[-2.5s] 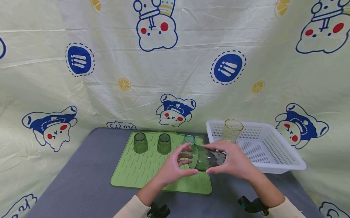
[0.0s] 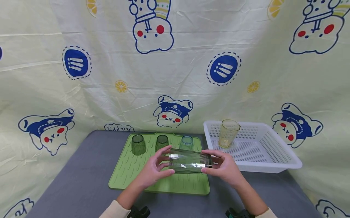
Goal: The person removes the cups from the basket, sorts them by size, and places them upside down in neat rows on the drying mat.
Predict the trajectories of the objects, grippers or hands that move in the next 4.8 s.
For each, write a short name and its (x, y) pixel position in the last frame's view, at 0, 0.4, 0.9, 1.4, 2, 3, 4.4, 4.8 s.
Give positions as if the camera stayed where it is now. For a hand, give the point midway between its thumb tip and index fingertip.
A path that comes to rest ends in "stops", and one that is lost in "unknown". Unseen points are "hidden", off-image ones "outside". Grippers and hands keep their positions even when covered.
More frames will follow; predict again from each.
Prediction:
tall dark green glass: (189, 161) (182, 159) (177, 159) (173, 160) (165, 154) (153, 152) (146, 155) (147, 156)
left hand: (180, 156) (167, 159) (146, 163) (134, 169) (129, 171) stops
right hand: (208, 160) (200, 158) (194, 157) (189, 156) (182, 151) (165, 145) (154, 144) (152, 145)

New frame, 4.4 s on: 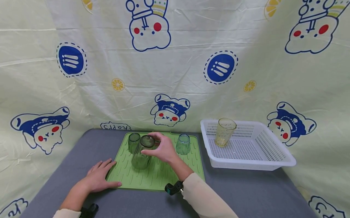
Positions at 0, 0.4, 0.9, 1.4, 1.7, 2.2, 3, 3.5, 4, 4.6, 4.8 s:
right hand: (151, 142) (149, 144) (148, 145) (147, 146) (147, 146) (148, 146) (148, 146) (151, 149) (166, 155) (190, 158) (197, 159)

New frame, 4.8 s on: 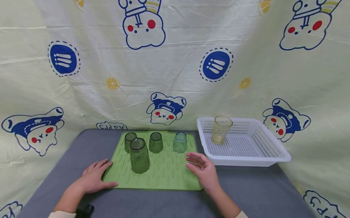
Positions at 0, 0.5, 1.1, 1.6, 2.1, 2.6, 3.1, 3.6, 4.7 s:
left hand: (123, 171) (123, 171) (122, 171) (122, 171) (122, 171) (122, 172) (122, 172) (127, 172) (156, 172)
right hand: (194, 158) (212, 155) (231, 138) (236, 124) (235, 118) (235, 117) unknown

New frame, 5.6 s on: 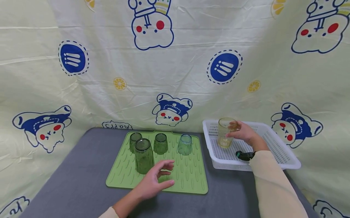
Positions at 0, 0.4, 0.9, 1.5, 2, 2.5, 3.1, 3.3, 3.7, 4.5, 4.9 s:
tall yellow glass: (226, 133) (228, 130) (227, 132) (222, 137) (217, 143) (211, 148) (207, 152) (206, 152) (205, 152) (202, 153) (200, 153)
left hand: (181, 169) (186, 163) (188, 157) (193, 151) (196, 147) (199, 147) (202, 148) (202, 149) (201, 150) (193, 152) (190, 151)
right hand: (232, 129) (233, 126) (232, 127) (226, 133) (220, 140) (213, 146) (208, 152) (207, 153) (207, 151) (218, 149) (219, 150)

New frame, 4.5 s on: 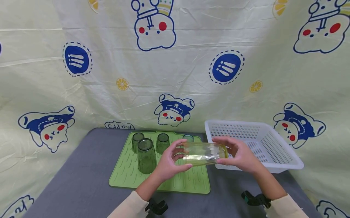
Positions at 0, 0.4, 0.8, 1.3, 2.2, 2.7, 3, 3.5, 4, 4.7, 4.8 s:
tall yellow glass: (205, 153) (202, 153) (200, 152) (195, 151) (193, 151) (192, 151) (191, 151) (191, 152) (191, 153) (188, 156) (187, 156)
left hand: (195, 152) (193, 151) (189, 150) (183, 155) (159, 174) (140, 169) (135, 167) (132, 169) stops
right hand: (220, 149) (221, 150) (218, 150) (214, 149) (208, 147) (206, 146) (204, 145) (203, 144) (200, 144) (195, 145) (194, 145)

